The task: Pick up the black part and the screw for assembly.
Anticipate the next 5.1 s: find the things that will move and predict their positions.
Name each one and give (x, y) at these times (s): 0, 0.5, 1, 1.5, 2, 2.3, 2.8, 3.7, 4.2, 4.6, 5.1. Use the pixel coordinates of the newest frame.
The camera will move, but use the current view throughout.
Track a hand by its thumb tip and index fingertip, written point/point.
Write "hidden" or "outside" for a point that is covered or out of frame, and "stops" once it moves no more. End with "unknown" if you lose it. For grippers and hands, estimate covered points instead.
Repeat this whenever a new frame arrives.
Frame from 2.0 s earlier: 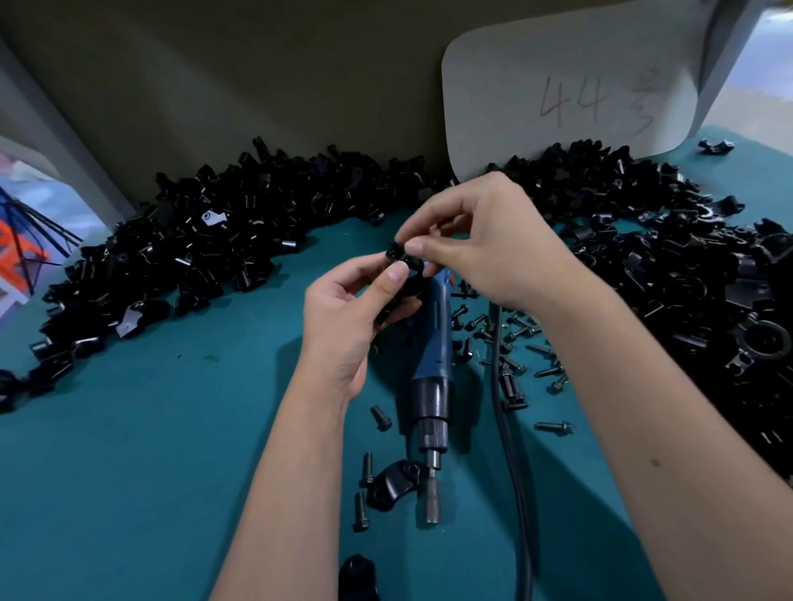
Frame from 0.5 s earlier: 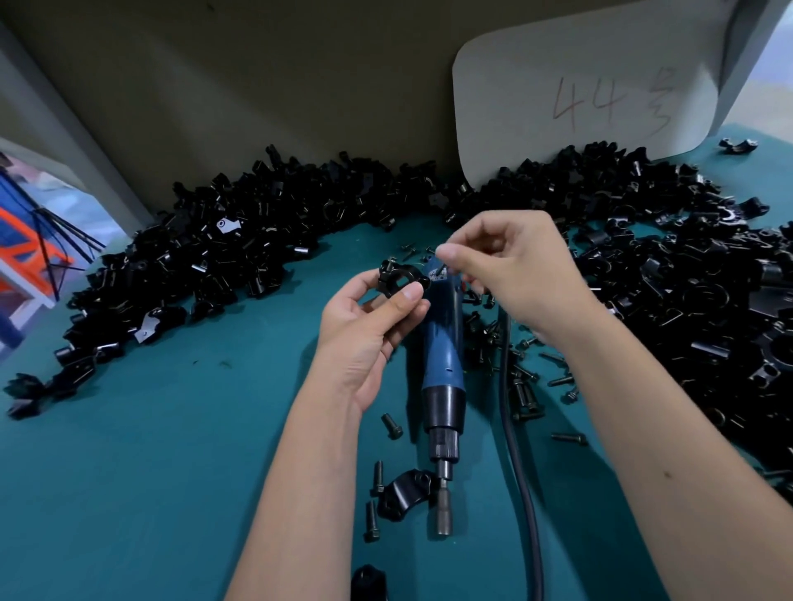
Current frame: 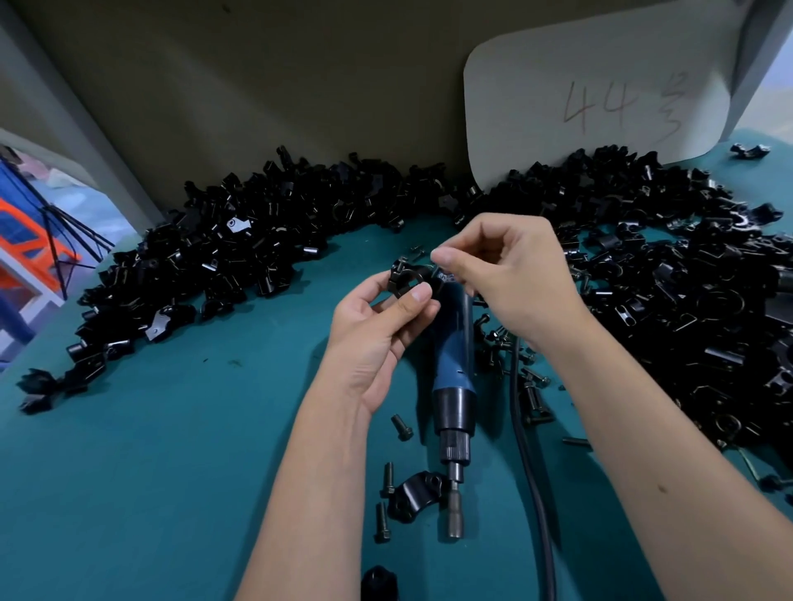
black ring clamp assembly: (413, 280) (411, 291) (405, 297) (401, 295) (409, 291) (408, 290) (418, 283) (424, 294) (423, 293) (427, 296) (381, 306)
left hand: (429, 292)/(419, 274) (421, 285)/(428, 277) (408, 269)/(423, 268) (398, 264)/(421, 264) (404, 258)/(426, 258) (401, 261)/(419, 259) (406, 270)/(420, 262) (432, 289)/(429, 263) (433, 294)/(429, 267) (442, 291)/(440, 265) (378, 276)/(381, 279)
right hand: (434, 254)/(445, 261) (420, 264)/(428, 270) (421, 264)/(410, 264) (414, 258)/(412, 263) (424, 248)/(411, 257) (426, 253)/(415, 258) (429, 242)/(453, 264) (423, 263)/(441, 299) (425, 252)/(445, 298) (420, 257)/(442, 289) (412, 305)/(477, 281)

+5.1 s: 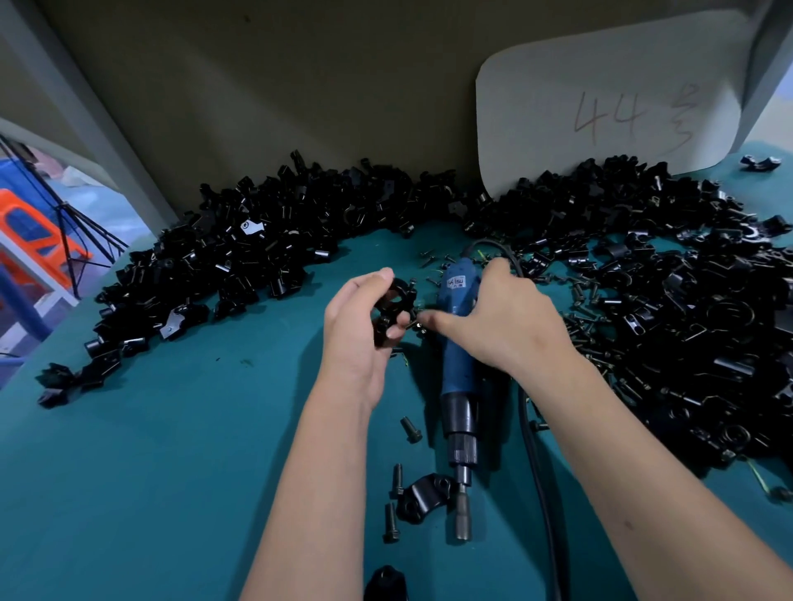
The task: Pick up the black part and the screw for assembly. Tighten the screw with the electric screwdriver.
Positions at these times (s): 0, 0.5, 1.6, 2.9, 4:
blue electric screwdriver: (460, 367) (507, 284) (490, 295) (590, 264) (590, 262)
black ring clamp assembly: (393, 310) (398, 311) (389, 311) (412, 342) (416, 353)
left hand: (390, 281)/(393, 284) (397, 283)/(404, 296) (383, 285)/(388, 300) (429, 339)/(423, 329) (430, 339)/(423, 337)
right hand: (423, 309)/(487, 287) (535, 191)/(518, 219) (535, 225)/(510, 226) (586, 205)/(608, 210) (587, 203)/(611, 214)

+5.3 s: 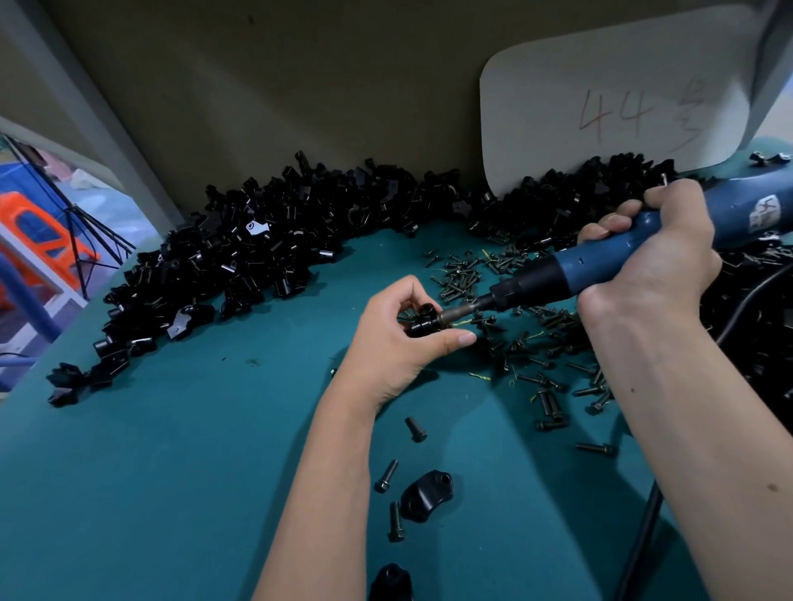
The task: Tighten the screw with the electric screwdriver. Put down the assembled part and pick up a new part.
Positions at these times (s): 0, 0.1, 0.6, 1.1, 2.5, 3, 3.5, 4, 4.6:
blue electric screwdriver: (607, 259) (607, 259) (609, 258) (603, 260) (599, 264) (547, 286) (477, 315) (450, 338) (454, 344)
black ring clamp assembly: (421, 322) (422, 322) (423, 318) (423, 319) (423, 317) (384, 309) (380, 312) (398, 310) hidden
left hand: (480, 335)/(430, 323) (479, 336)/(428, 320) (471, 329)/(430, 315) (462, 328)/(430, 314) (436, 327)/(423, 311) (380, 272)/(377, 298) (359, 284)/(389, 295) (395, 289)/(400, 294) (582, 258)/(577, 276)
right hand: (625, 199)/(645, 213) (623, 201)/(645, 215) (628, 197)/(646, 213) (621, 201)/(643, 215) (616, 208)/(635, 224) (551, 208)/(568, 230) (469, 277)/(488, 279) (467, 281)/(515, 310) (600, 261)/(612, 262)

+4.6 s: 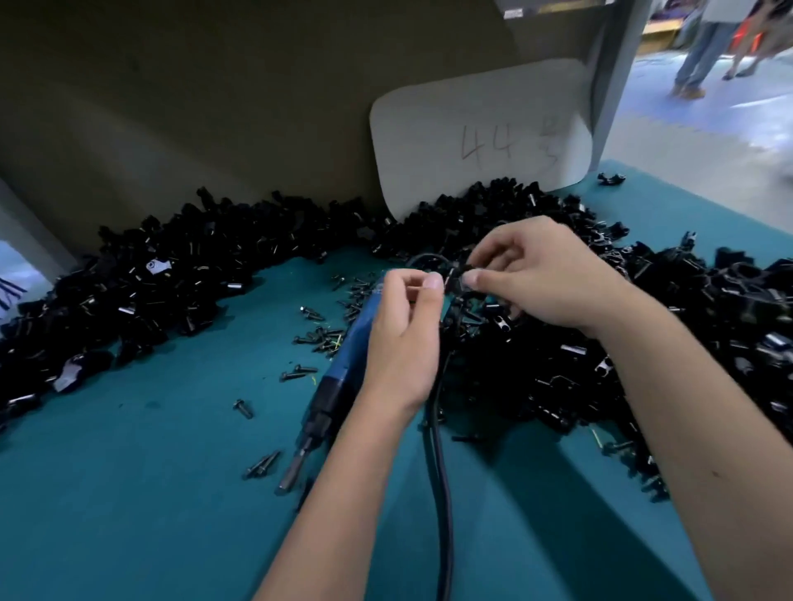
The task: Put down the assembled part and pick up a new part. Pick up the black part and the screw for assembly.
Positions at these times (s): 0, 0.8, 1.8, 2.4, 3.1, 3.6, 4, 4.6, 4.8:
black clamp half with socket: hidden hidden hidden (282, 331) (316, 315) (318, 311) (311, 310) (280, 309) (310, 308)
curved black clamp cap: hidden hidden (324, 271) (364, 277) (355, 278) (352, 287) (375, 286) hidden hidden
left hand: (434, 275)/(439, 289) (474, 246)/(487, 251) (230, 322)/(194, 305) (259, 318)/(252, 310) (316, 317)/(309, 294) (310, 318)/(314, 291) (319, 299)/(314, 283) (290, 295)/(287, 289) (318, 302)/(308, 284)
right hand: (460, 275)/(469, 274) (531, 234)/(499, 223) (314, 283)/(306, 259) (365, 266)/(355, 265) (352, 297)/(349, 263) (352, 304)/(349, 272) (368, 270)/(365, 273) (399, 234)/(392, 240) (394, 254)/(376, 240)

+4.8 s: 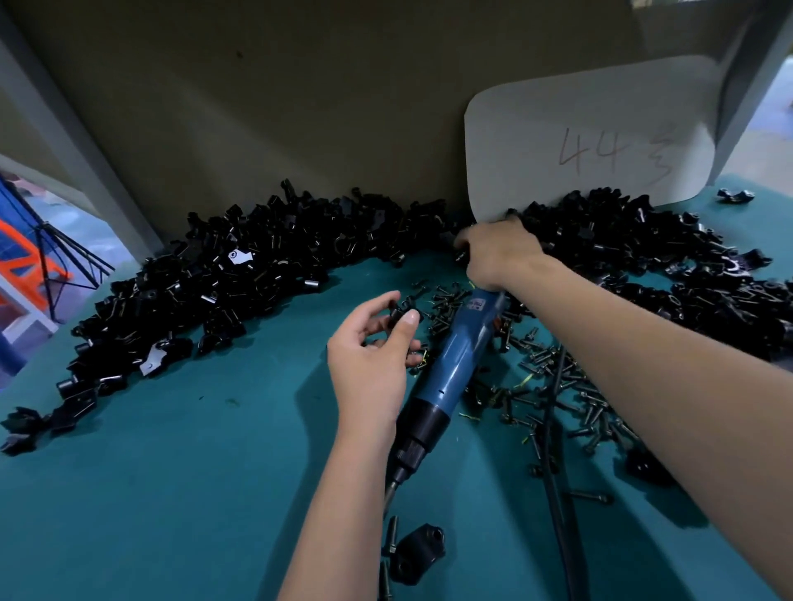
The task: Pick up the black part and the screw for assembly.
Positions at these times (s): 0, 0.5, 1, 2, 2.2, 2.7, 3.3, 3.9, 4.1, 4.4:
black clamp half with socket: (399, 320) (395, 320) (416, 317) (419, 317) (426, 318) (435, 316) (429, 321) (396, 322) stops
curved black clamp cap: hidden hidden (453, 291) (434, 274) (429, 292) (434, 288) (436, 299) (407, 296) stops
left hand: (408, 314)/(399, 294) (400, 312)/(389, 293) (433, 316)/(420, 284) (430, 308)/(421, 284) (430, 306)/(421, 289) (440, 307)/(439, 288) (432, 312)/(430, 298) (396, 303)/(397, 296) stops
right hand: (482, 266)/(461, 248) (492, 256)/(500, 248) (463, 295)/(437, 254) (439, 274)/(422, 281) (439, 283)/(411, 294) (440, 284)/(442, 267) (448, 320)/(436, 286) (515, 409)/(523, 394) (530, 375)/(537, 382) (468, 382)/(500, 379)

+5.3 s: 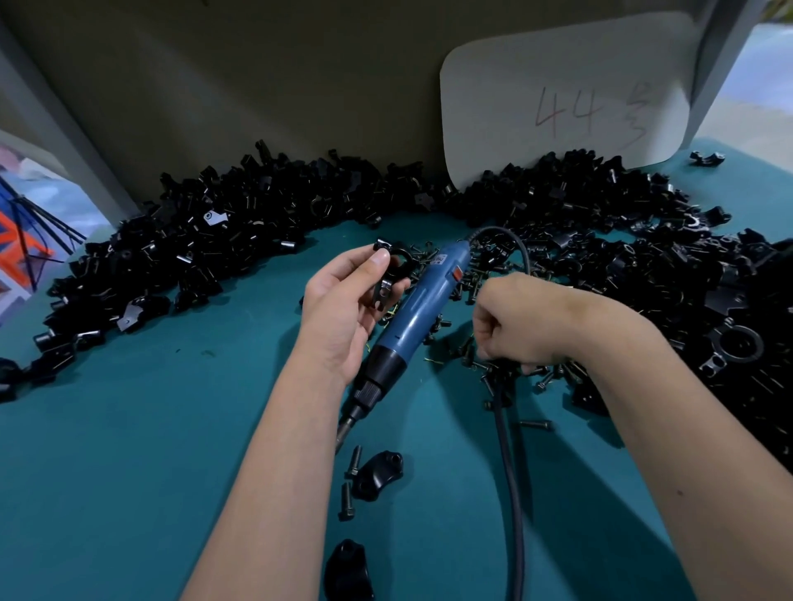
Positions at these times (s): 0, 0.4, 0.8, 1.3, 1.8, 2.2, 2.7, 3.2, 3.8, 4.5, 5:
black clamp half with socket: (385, 279) (386, 279) (390, 272) (400, 277) (354, 284) (358, 295) (368, 297) (377, 295) (374, 284) (371, 288) (375, 295)
curved black clamp cap: (394, 254) (394, 257) (394, 255) (399, 259) (362, 256) (368, 267) (381, 269) (390, 270) (382, 245) (380, 263) (390, 269)
small dark screw: hidden (421, 259) (410, 255) (375, 249) (343, 244) (348, 255) (358, 254) (372, 255) (371, 237) hidden hidden
small dark screw: hidden hidden hidden hidden hidden hidden (422, 250) (396, 257) (402, 241) hidden hidden
left hand: (386, 259)/(386, 255) (381, 258)/(386, 256) (389, 269)/(383, 253) (403, 278)/(399, 261) (348, 256)/(358, 263) (353, 269)/(366, 273) (382, 258)/(380, 269) (390, 260)/(391, 268) (355, 268)/(383, 258) (379, 255)/(381, 268) (386, 261)/(398, 260)
right hand: (487, 345)/(490, 352) (427, 244)/(421, 249) (404, 238)/(414, 246) (393, 240)/(423, 262) (440, 313)/(464, 325) (437, 344)/(456, 342) (429, 241)/(425, 234) (400, 256)/(400, 254) (394, 257)/(400, 234) (393, 261)/(387, 253) (395, 253)/(416, 269)

